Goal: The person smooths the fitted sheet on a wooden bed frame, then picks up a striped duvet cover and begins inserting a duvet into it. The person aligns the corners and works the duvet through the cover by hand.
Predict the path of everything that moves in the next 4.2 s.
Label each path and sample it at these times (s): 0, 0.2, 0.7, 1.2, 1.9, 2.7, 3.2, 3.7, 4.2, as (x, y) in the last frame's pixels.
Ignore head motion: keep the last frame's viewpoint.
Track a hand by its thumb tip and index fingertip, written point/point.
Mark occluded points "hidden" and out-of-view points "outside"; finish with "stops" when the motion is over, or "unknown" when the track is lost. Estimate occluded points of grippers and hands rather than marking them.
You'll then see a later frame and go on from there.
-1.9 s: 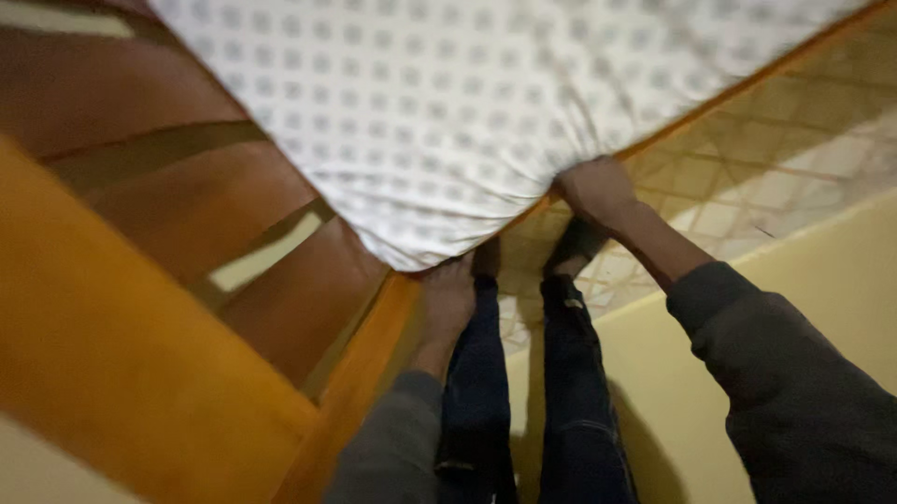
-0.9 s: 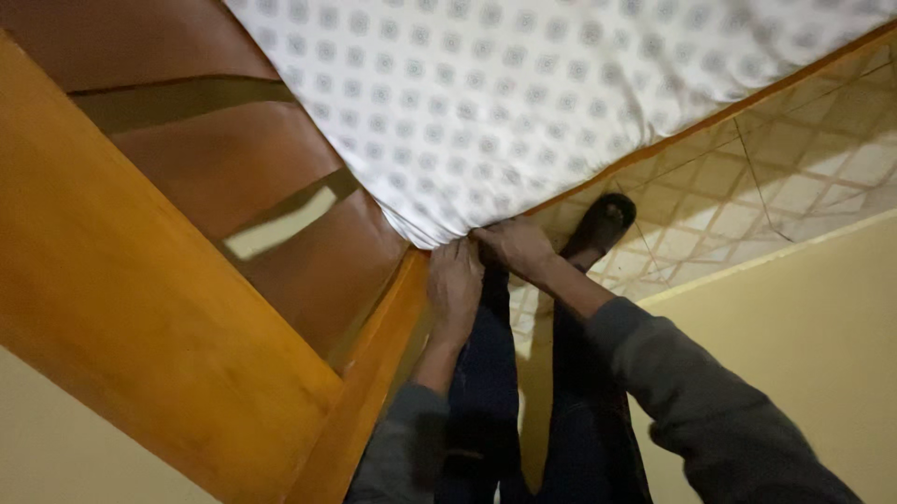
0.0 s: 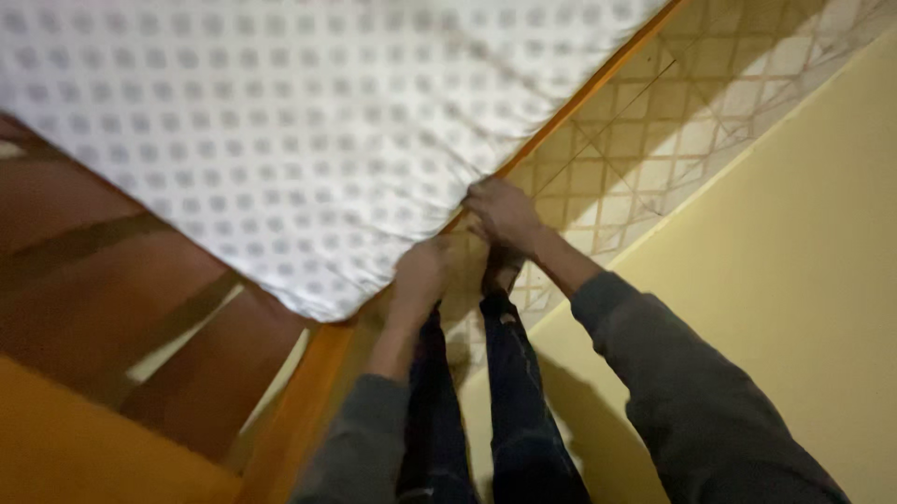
left hand: (446, 249)/(444, 237) (462, 229)/(471, 208) (475, 197)/(480, 173) (503, 189)/(488, 123) unknown
right hand: (471, 223)/(466, 206) (520, 176)/(518, 162) (513, 157)/(509, 141) (577, 133)/(574, 51) unknown

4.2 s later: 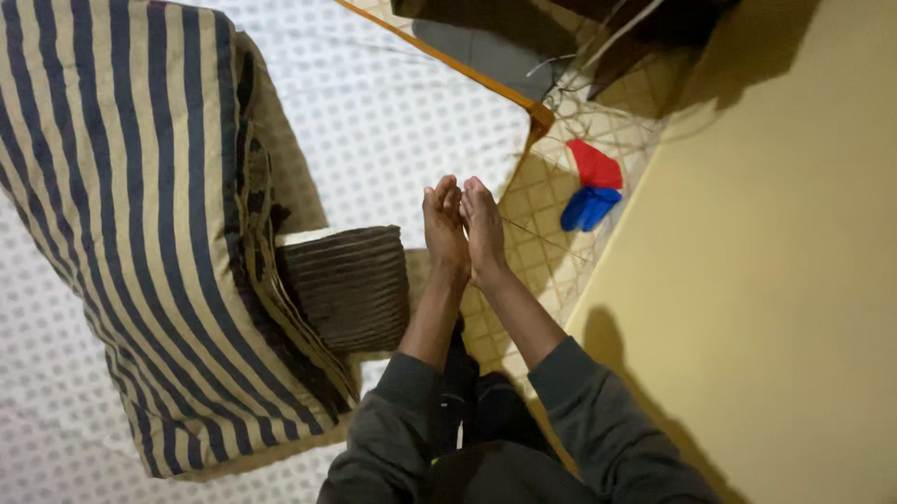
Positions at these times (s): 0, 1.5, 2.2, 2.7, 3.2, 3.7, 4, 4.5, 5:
left hand: (425, 189)/(449, 172) (514, 193)/(503, 168) (502, 180)/(494, 167) (501, 197)/(492, 182) (496, 232)/(475, 216) (491, 231)/(479, 215) (484, 235)/(470, 214) (480, 230)/(470, 208) (462, 281)/(458, 253)
right hand: (481, 184)/(474, 172) (503, 101)/(519, 101) (490, 124)/(516, 102) (483, 172)/(500, 150) (501, 184)/(489, 177) (507, 182)/(496, 179) (520, 159)/(502, 145) (515, 155)/(512, 148) (486, 199)/(469, 194)

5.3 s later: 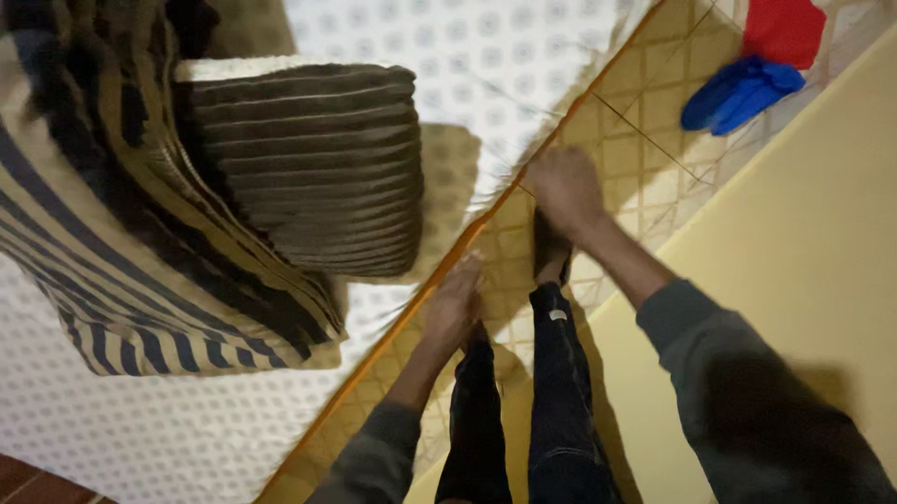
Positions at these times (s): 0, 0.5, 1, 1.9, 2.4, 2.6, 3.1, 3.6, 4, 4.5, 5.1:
left hand: (472, 291)/(478, 257) (496, 214)/(500, 175) (491, 216)/(496, 184) (595, 131)/(594, 84) (639, 80)/(643, 42) (653, 55)/(650, 0) (640, 27)/outside (472, 230)/(477, 210) (453, 281)/(454, 260) (378, 392)/(372, 350) (367, 401)/(355, 372)
right hand: (543, 187)/(543, 184) (516, 180)/(505, 174) (597, 117)/(571, 105) (625, 87)/(607, 74) outside outside outside (588, 149)/(585, 111) (473, 253)/(481, 237) (397, 364)/(380, 336) (384, 372)/(371, 357)

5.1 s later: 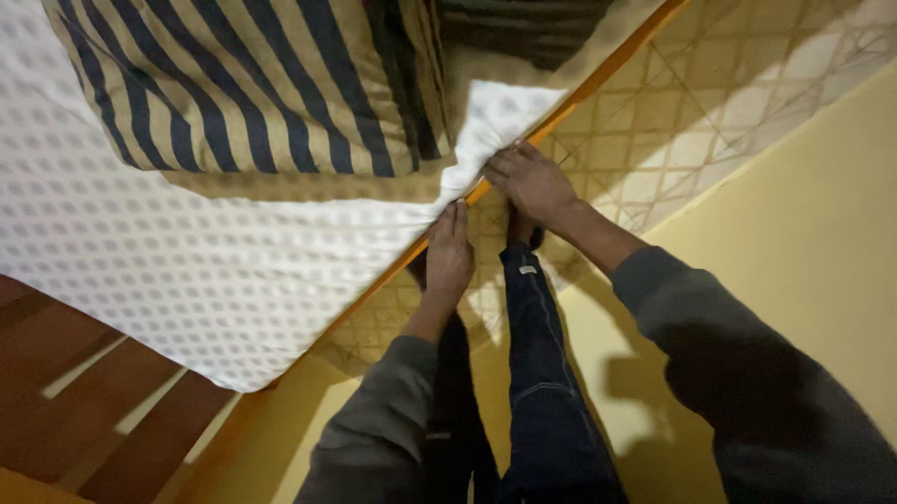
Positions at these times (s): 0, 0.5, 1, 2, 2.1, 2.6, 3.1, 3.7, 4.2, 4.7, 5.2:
left hand: (468, 242)/(462, 200) (460, 230)/(459, 201) (389, 260)/(393, 239) (362, 299)/(365, 278) (362, 304)/(363, 281) (342, 331)/(347, 307) (349, 339)/(342, 318) (337, 325)/(337, 315) (324, 356)/(325, 344) (303, 361)/(297, 345) (278, 373)/(280, 367)
right hand: (505, 191)/(489, 174) (488, 197)/(490, 168) (421, 217)/(421, 211) (404, 257)/(394, 252) (406, 257)/(404, 253) (359, 313)/(347, 302) (375, 293)/(380, 286) (345, 343)/(325, 325) (340, 341)/(342, 333) (320, 346)/(301, 337) (320, 359)/(325, 353)

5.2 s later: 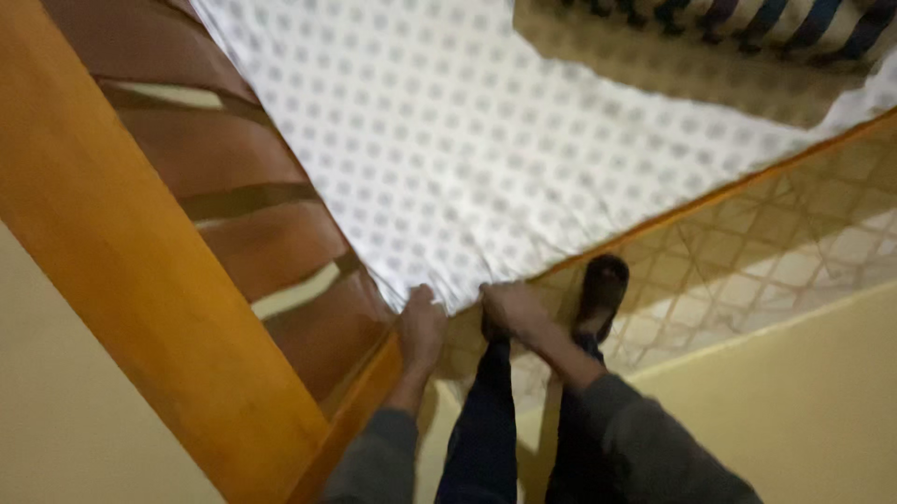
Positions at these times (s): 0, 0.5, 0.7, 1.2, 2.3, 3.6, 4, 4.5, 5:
left hand: (434, 309)/(430, 304) (413, 286)/(355, 279) (423, 288)/(379, 265) (615, 253)/(633, 240) outside outside outside outside outside
right hand: (489, 308)/(492, 304) (485, 305)/(467, 269) (487, 276)/(489, 260) (720, 239)/(721, 211) outside outside outside outside outside

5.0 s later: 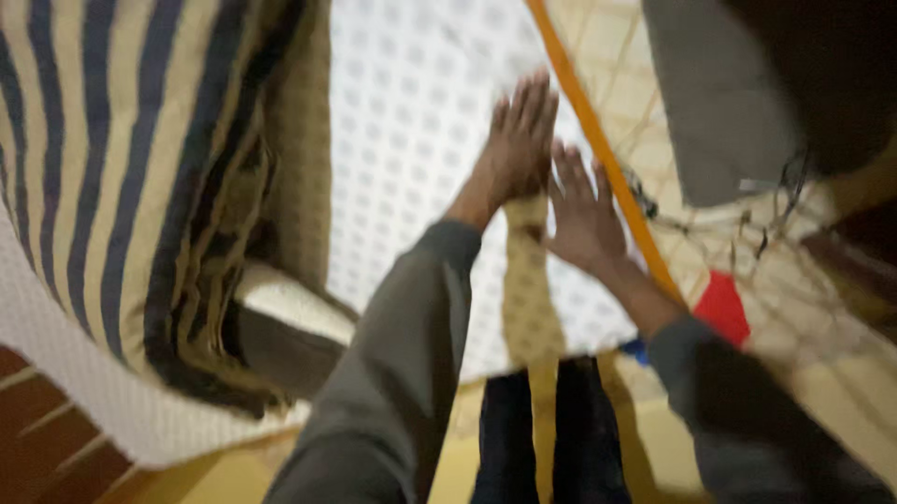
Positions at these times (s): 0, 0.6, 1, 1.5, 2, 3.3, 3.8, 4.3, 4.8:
folded blue and beige striped duvet: (119, 168) (119, 168) (119, 168) (119, 168) (119, 168) (52, 167) (107, 134) (73, 201) outside
left hand: (553, 150)/(557, 84) (550, 135)/(552, 83) (541, 150)/(539, 105) (485, 327)/(486, 304) (318, 351)/(312, 330) (193, 285)/(138, 263) (136, 260)/(150, 261) (70, 285)/(81, 269) outside
right hand: (534, 233)/(552, 163) (518, 212)/(551, 144) (522, 187)/(549, 138) (518, 292)/(527, 256) (522, 326)/(531, 285) (201, 220)/(222, 183) (273, 204)/(290, 182) (251, 231)/(266, 219) (171, 440)/(178, 406)

